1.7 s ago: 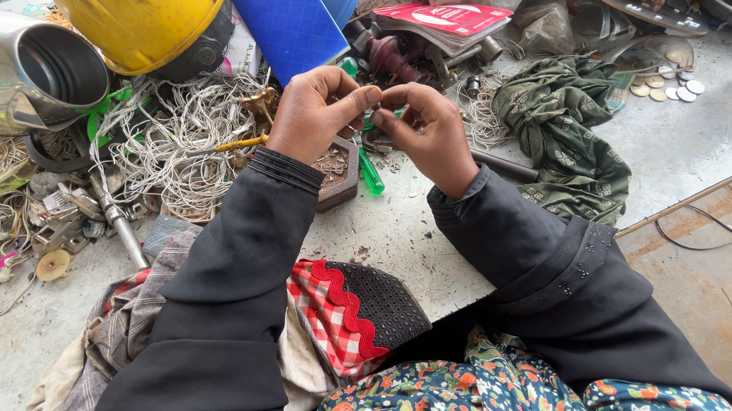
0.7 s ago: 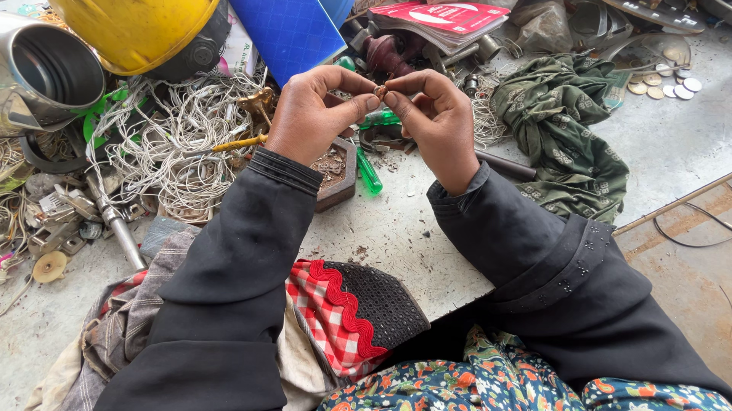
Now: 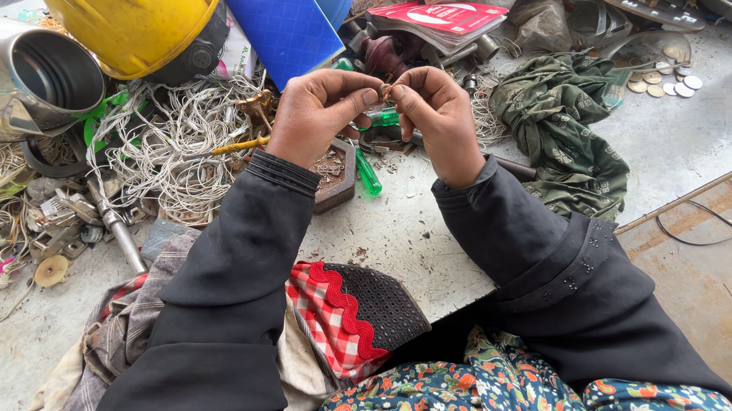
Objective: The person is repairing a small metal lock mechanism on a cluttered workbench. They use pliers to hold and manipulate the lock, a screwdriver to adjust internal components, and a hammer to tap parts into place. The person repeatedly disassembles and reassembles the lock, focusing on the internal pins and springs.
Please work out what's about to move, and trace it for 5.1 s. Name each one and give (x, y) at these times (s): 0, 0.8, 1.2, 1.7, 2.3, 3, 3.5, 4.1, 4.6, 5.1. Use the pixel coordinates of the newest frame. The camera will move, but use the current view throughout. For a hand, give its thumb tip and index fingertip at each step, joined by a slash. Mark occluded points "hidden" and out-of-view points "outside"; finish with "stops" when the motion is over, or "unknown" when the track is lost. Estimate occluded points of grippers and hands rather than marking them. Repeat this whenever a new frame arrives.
small copper-colored metal lock part: (385, 90) (384, 97) (372, 89) (369, 92) (372, 96) (370, 95) (369, 92) (354, 85) (350, 96) (351, 128)
left hand: (372, 96)/(379, 86) (377, 103)/(378, 84) (366, 96)/(363, 78) (366, 98)/(368, 86) (365, 95)/(370, 84) (366, 98)/(370, 86) (363, 95)/(366, 83) (346, 87)/(354, 79) (342, 97)/(351, 87) (349, 143)/(353, 120)
right hand: (400, 89)/(397, 88) (394, 93)/(387, 95) (386, 99)/(382, 86) (378, 102)/(379, 91) (386, 94)/(382, 90) (375, 104)/(374, 89) (388, 90)/(378, 77) (444, 46)/(418, 42) (397, 83)/(378, 71) (364, 138)/(354, 114)

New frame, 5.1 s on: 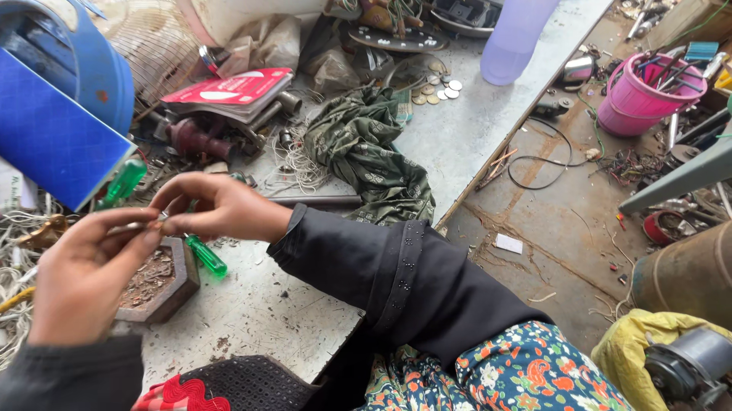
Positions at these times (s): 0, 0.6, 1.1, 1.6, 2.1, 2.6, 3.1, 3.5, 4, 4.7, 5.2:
small copper-colored metal lock part: (156, 221) (141, 262) (141, 271) (142, 274) (116, 250) (140, 251) (134, 271) stops
claw hammer with dark handle: (307, 201) (307, 201) (307, 201) (307, 201) (307, 201) (307, 201) (245, 208) (236, 204) (76, 211) (129, 268) (135, 259)
green-handled screwdriver: (174, 208) (174, 208) (174, 208) (174, 208) (174, 208) (174, 208) (174, 208) (150, 192) (110, 219) stops
left hand: (151, 239)/(150, 215) (141, 287)/(121, 257) (127, 281)/(124, 264) (128, 282)/(127, 264) (102, 268)/(91, 256) (122, 271)/(120, 255) (126, 280)/(127, 265) (98, 270)/(107, 248) (38, 247)/(40, 224) (35, 233)/(38, 215) (29, 230)/(32, 213)
right hand: (170, 227)/(155, 207) (153, 271)/(137, 249) (151, 280)/(150, 267) (149, 280)/(140, 265) (151, 269)/(133, 259) (165, 253)/(144, 244) (236, 218)/(226, 194) (216, 198)/(206, 184) (141, 228)/(102, 203) (176, 255)/(144, 242) (177, 248)/(138, 227)

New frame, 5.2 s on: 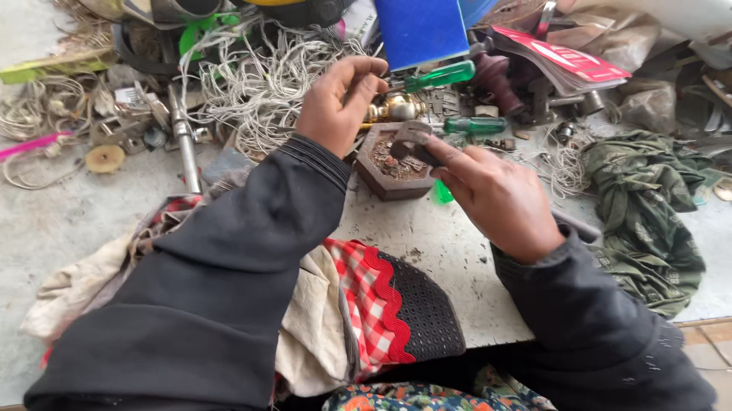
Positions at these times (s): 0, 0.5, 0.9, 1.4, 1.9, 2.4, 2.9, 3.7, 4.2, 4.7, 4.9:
small copper-colored metal lock part: (390, 165) (390, 165) (390, 165) (390, 165) (412, 155) (413, 155) (413, 155) (413, 155) (421, 150) (441, 147) (446, 144)
claw hammer with dark handle: (452, 167) (460, 129) (459, 124) (498, 118) (498, 128) (500, 109) (530, 97) (531, 108) (506, 130) (491, 150) (522, 159)
left hand: (371, 78)/(380, 66) (366, 70)/(375, 59) (366, 67)/(377, 57) (400, 124)/(401, 116) (410, 159)/(407, 147) (384, 94)/(395, 86) (371, 66)/(382, 55) (368, 68)/(378, 58) (414, 153)/(416, 133) (428, 154)/(432, 142) (434, 154)/(444, 137)
right hand: (447, 175)/(437, 134) (485, 161)/(478, 159) (486, 154)/(481, 151) (484, 146)/(493, 103) (485, 145)/(498, 102) (495, 147)/(498, 117) (497, 144)/(493, 112) (488, 156)/(487, 132) (490, 145)/(496, 111) (475, 152)/(477, 122) (466, 160)/(468, 133)

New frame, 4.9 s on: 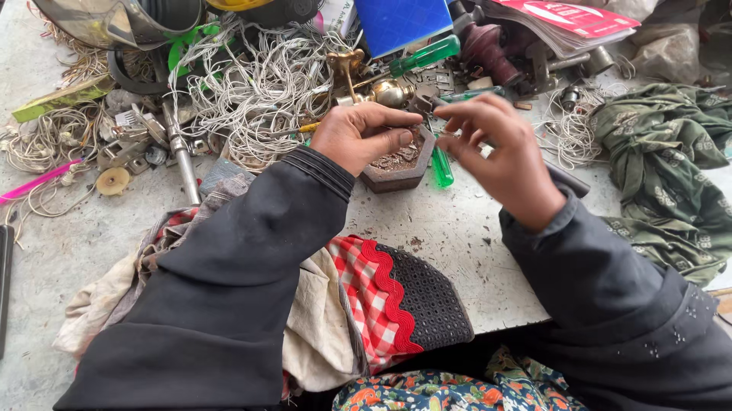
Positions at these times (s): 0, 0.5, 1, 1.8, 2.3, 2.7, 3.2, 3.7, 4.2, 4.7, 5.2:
small copper-colored metal lock part: (416, 128) (434, 135) (433, 134) (437, 136) (442, 144) (450, 154) (445, 140) (443, 136) (448, 132) (439, 140) (440, 151)
left hand: (409, 139)/(419, 120) (420, 146)/(433, 120) (423, 150)/(432, 123) (423, 151)/(433, 124) (428, 160)/(439, 136) (436, 170)/(445, 144) (432, 150)/(443, 131) (423, 138)/(438, 125) (426, 144)/(431, 129) (424, 151)/(430, 133) (426, 156)/(431, 141)
right hand: (442, 142)/(440, 114) (443, 144)/(446, 127) (439, 146)/(442, 129) (447, 142)/(448, 130) (449, 150)/(454, 139) (454, 158)/(461, 146) (471, 141)/(471, 140) (452, 141)/(458, 121) (451, 144)/(458, 124) (443, 150)/(452, 140) (445, 158)/(448, 149)

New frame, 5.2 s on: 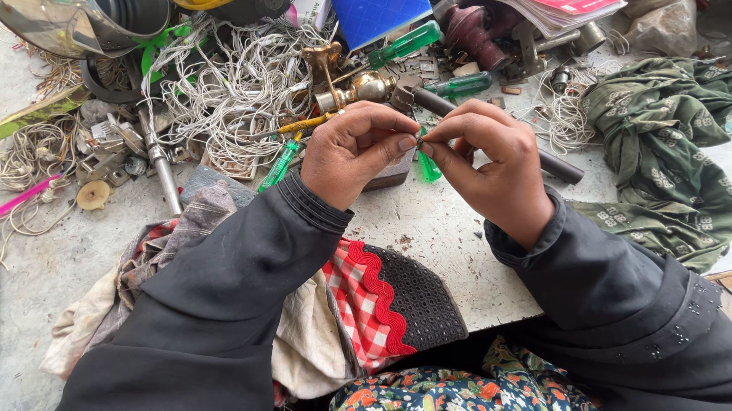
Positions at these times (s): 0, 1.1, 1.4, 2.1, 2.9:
left hand: (406, 146)/(412, 129) (404, 140)/(421, 126) (402, 142)/(410, 139) (368, 116)/(381, 107) (261, 49)/(258, 35)
right hand: (426, 146)/(429, 137) (442, 131)/(437, 123) (414, 159)/(410, 128) (606, 53)/(623, 26) (530, 70)/(541, 65)

